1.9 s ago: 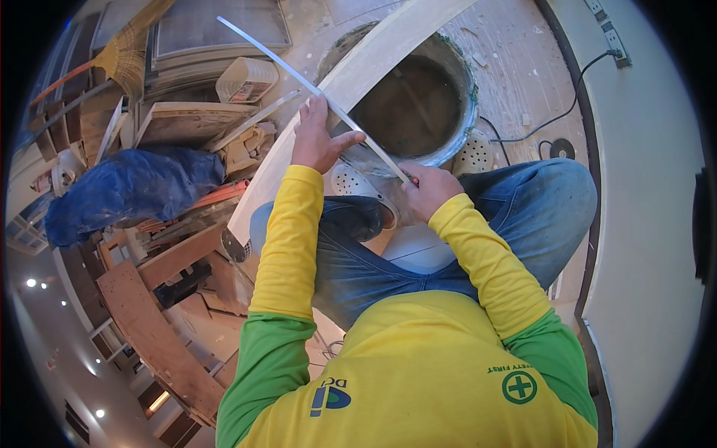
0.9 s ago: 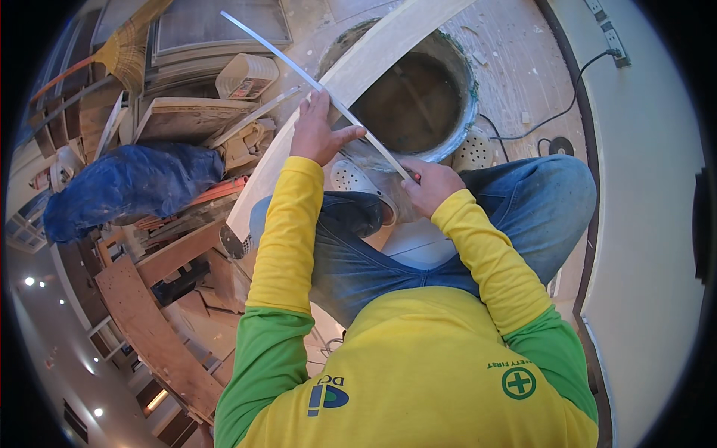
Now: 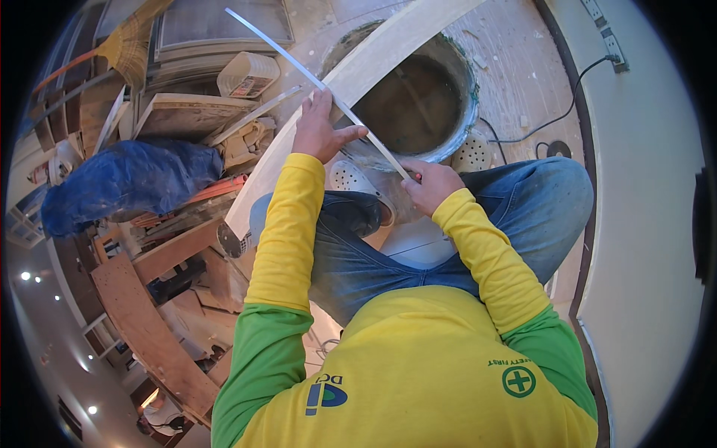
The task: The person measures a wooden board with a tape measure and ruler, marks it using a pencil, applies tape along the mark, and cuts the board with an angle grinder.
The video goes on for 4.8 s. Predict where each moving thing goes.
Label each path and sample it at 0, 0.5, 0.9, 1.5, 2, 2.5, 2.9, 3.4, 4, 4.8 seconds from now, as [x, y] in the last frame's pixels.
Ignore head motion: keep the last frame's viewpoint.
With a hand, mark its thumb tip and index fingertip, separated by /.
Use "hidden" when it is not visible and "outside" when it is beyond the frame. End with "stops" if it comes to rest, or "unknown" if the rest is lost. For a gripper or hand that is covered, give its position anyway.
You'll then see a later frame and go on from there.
long thin metal straightedge: [353, 116] [352, 118] [353, 115] [352, 112] [352, 112] [353, 112] [353, 112] [353, 112] [352, 112] [349, 99]
yellow pencil: [418, 176] [421, 170] [406, 117] [347, 81] [348, 84] [350, 88] [354, 84] [365, 85] [341, 80] [404, 128]
right hand: [408, 182]/[403, 167] [415, 174]/[413, 162] [429, 65]/[411, 95] [346, 84]/[349, 76] [350, 87]/[351, 81] [354, 89]/[356, 85] [360, 83]/[363, 82] [359, 89]/[365, 89] [342, 78]/[344, 76] [403, 161]/[407, 148]

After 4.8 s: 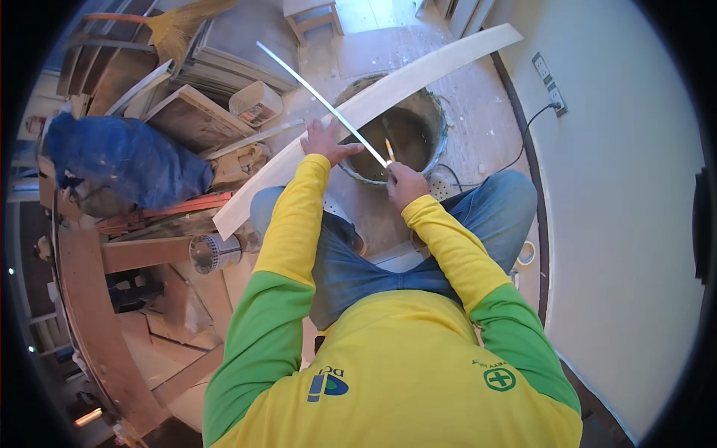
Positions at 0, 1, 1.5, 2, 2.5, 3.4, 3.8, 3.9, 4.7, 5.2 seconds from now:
long thin metal straightedge: [350, 128] [511, 231] [485, 152] [480, 151] [480, 151] hidden hidden hidden hidden hidden
yellow pencil: [390, 152] [514, 327] hidden hidden hidden [467, 170] [430, 179] [425, 180] [365, 195] [367, 190]
roll of masking tape: [525, 253] [525, 253] [525, 253] [525, 253] [523, 252] [429, 147] [326, 161] [327, 166] [333, 185] [334, 183]
long pale wooden board: [358, 110] [353, 93] [362, 90] [355, 85] [349, 98] [348, 115] stops
left hand: [359, 149]/[330, 116] [295, 131]/[280, 121] [279, 156]/[267, 145] [275, 154]/[266, 143] [281, 158]/[272, 148] [421, 158]/[394, 108] [337, 174]/[305, 144] [333, 174]/[304, 148] [311, 192]/[306, 181] [320, 194]/[315, 187]
right hand: [387, 178]/[390, 168] [509, 324]/[514, 321] [486, 197]/[489, 190] [524, 214]/[527, 214] [510, 260]/[514, 257] [456, 174]/[450, 161] [345, 185]/[334, 158] [344, 191]/[333, 161] [355, 202]/[337, 180] [356, 199]/[338, 179]

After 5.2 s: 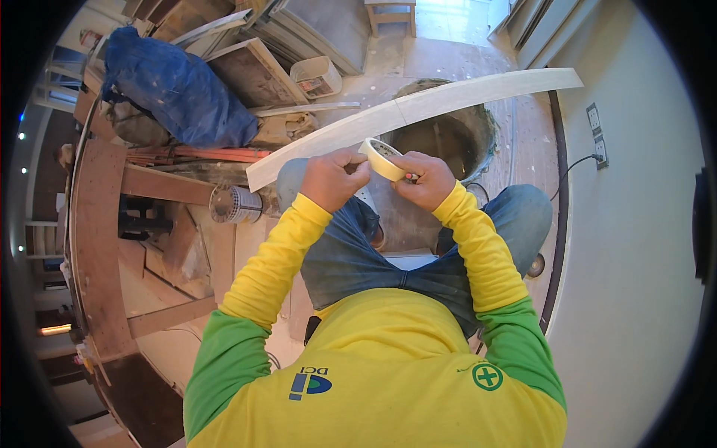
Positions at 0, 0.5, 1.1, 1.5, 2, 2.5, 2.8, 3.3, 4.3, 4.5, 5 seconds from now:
yellow pencil: [411, 177] [411, 175] hidden hidden hidden [448, 143] [446, 142] [447, 139] [450, 145] [452, 146] [456, 153]
roll of masking tape: [384, 159] [387, 159] [389, 167] [393, 208] [398, 156] [413, 150] [416, 151] [418, 150] [419, 160] stops
left hand: [367, 167]/[364, 160] [371, 167]/[369, 158] [359, 165]/[355, 160] [371, 201]/[383, 189] [380, 129]/[379, 130] [389, 109]/[384, 110] [392, 113]/[386, 115] [396, 103]/[393, 102] [400, 108]/[399, 107] [403, 109]/[400, 108] [414, 133]/[397, 104]
right hand: [399, 183]/[388, 159] [398, 180]/[388, 156] [404, 180]/[396, 157] [414, 195]/[394, 188] [393, 171]/[397, 163] [408, 142]/[415, 150] [411, 144]/[420, 153] [412, 136]/[418, 150] [416, 141]/[416, 142] stops

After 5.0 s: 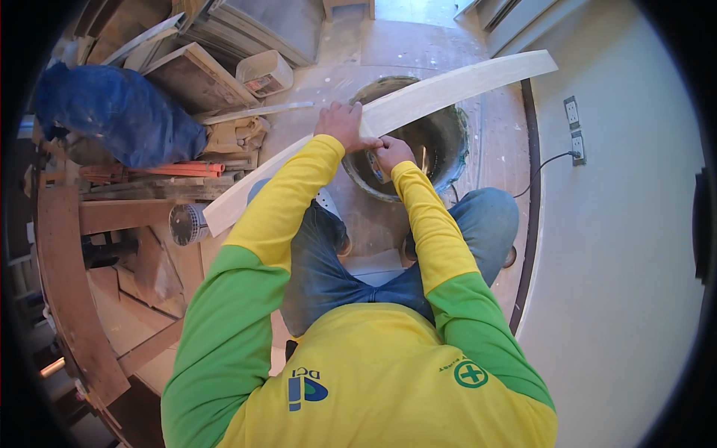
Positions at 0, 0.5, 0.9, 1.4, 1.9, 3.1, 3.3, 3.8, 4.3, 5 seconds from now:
yellow pencil: [423, 158] hidden hidden hidden hidden hidden hidden hidden [505, 281] [532, 268]
roll of masking tape: [380, 165] [372, 170] [371, 170] [374, 171] [372, 166] [551, 231] [513, 267] [505, 295] hidden hidden
long pale wooden board: [379, 116] [385, 112] [386, 113] [386, 113] [388, 109] [396, 109] [389, 109] [379, 113] [376, 114] [368, 120]
left hand: [377, 141]/[356, 108] [371, 140]/[355, 105] [371, 140]/[358, 106] [371, 139]/[358, 105] [371, 135]/[358, 104] [363, 130]/[360, 106] [353, 127]/[351, 107] [361, 137]/[351, 103] [357, 115]/[353, 107] [351, 113]/[350, 105]
right hand: [375, 146]/[375, 148] [372, 149]/[365, 149] [373, 150]/[365, 146] [376, 144]/[368, 146] [372, 141]/[367, 145] [571, 220]/[569, 211] [513, 254]/[525, 254] [504, 293]/[517, 296] [535, 266]/[530, 256] [528, 257]/[524, 256]

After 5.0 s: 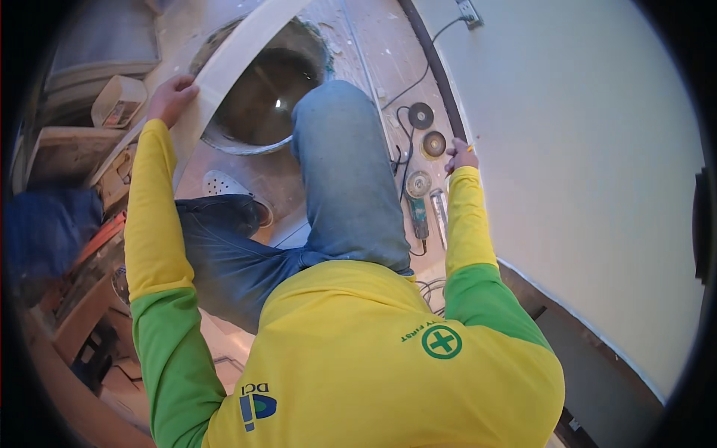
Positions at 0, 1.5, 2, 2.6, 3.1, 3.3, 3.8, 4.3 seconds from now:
long thin metal straightedge: [367, 76] [461, 135] [364, 117] [199, 98] [203, 95] [208, 105] [198, 112] [204, 112]
yellow pencil: [467, 148] [473, 215] [452, 228] [251, 121] [258, 121] [260, 82] [217, 49] [217, 53]
left hand: [195, 88]/[194, 81] [206, 106]/[205, 98] [233, 67]/[242, 58] [192, 78]/[192, 81] [197, 89]/[175, 86] [204, 94]/[183, 91] [205, 117]/[202, 103] [202, 109]/[191, 104]
right hand: [458, 138]/[453, 139] [461, 226]/[452, 212] [428, 247]/[423, 234] [249, 138]/[246, 117] [257, 136]/[253, 118] [240, 99]/[250, 100] [202, 62]/[206, 65] [206, 69]/[207, 70]

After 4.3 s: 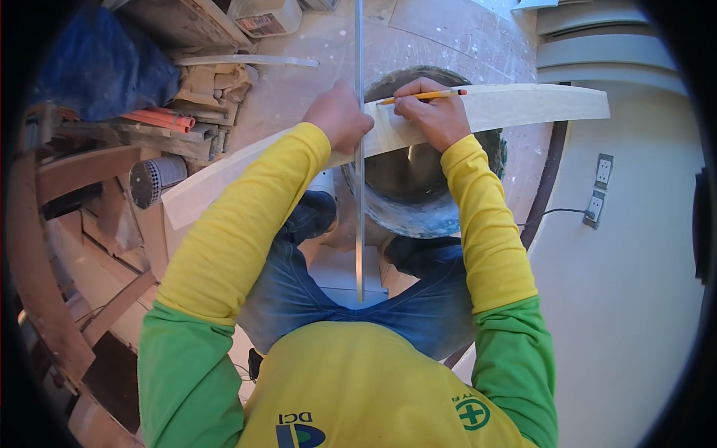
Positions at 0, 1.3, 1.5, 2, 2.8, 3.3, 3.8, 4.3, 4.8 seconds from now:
long thin metal straightedge: [360, 134] [359, 139] [359, 138] [363, 139] [374, 135] stops
yellow pencil: [422, 96] [431, 128] [431, 129] [448, 142] [385, 177] stops
left hand: [359, 127]/[349, 106] [353, 141]/[361, 121] [353, 141]/[359, 121] [362, 130]/[360, 113] [370, 105]/[362, 100] [368, 104]/[361, 100] [369, 105]/[360, 101] [365, 110]/[356, 99] [380, 147]/[362, 93]
right hand: [401, 102]/[398, 100] [414, 140]/[411, 140] [414, 141]/[409, 139] [427, 129]/[423, 146] [385, 182]/[387, 186] stops

